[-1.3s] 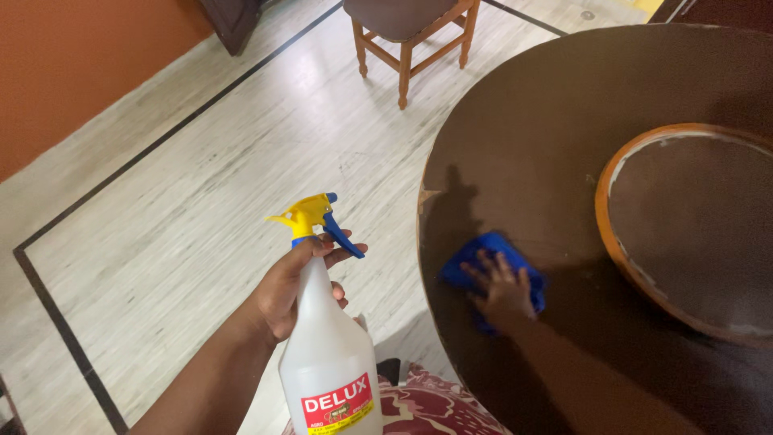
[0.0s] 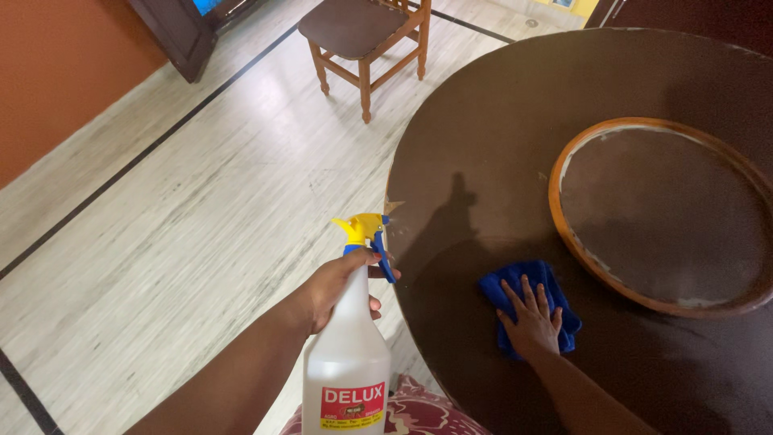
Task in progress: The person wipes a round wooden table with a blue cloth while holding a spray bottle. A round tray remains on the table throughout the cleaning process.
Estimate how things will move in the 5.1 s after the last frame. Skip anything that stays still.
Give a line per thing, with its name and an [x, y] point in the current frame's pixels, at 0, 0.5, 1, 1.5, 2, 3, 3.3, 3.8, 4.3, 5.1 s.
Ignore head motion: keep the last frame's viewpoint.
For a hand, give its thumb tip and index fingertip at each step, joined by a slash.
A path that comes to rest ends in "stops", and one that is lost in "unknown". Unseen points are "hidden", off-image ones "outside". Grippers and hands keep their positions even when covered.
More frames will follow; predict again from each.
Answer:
white spray bottle with yellow nozzle: [349, 338] [344, 335] [335, 334] [329, 329] [321, 327] [339, 327] [340, 330] [348, 340] [342, 349] [372, 351]
blue cleaning cloth: [528, 304] [511, 315] [450, 309] [423, 260] [464, 224] [618, 343] [626, 365] [546, 387] [648, 419] outside
left hand: [375, 257]/[385, 263] [364, 253]/[378, 256] [344, 256]/[363, 254] [333, 261]/[353, 260] [325, 261]/[346, 261] [350, 259]/[367, 260] [352, 262]/[369, 263] [362, 274]/[372, 273] [360, 283]/[369, 280] [396, 283]/[402, 277]
right hand: [498, 313]/[506, 282] [483, 337]/[481, 300] [430, 344]/[413, 309] [403, 288]/[389, 258] [438, 240]/[437, 212] [581, 343]/[595, 315] [586, 357]/[608, 334] [508, 411]/[517, 369] [609, 416]/[628, 388] outside/[678, 419]

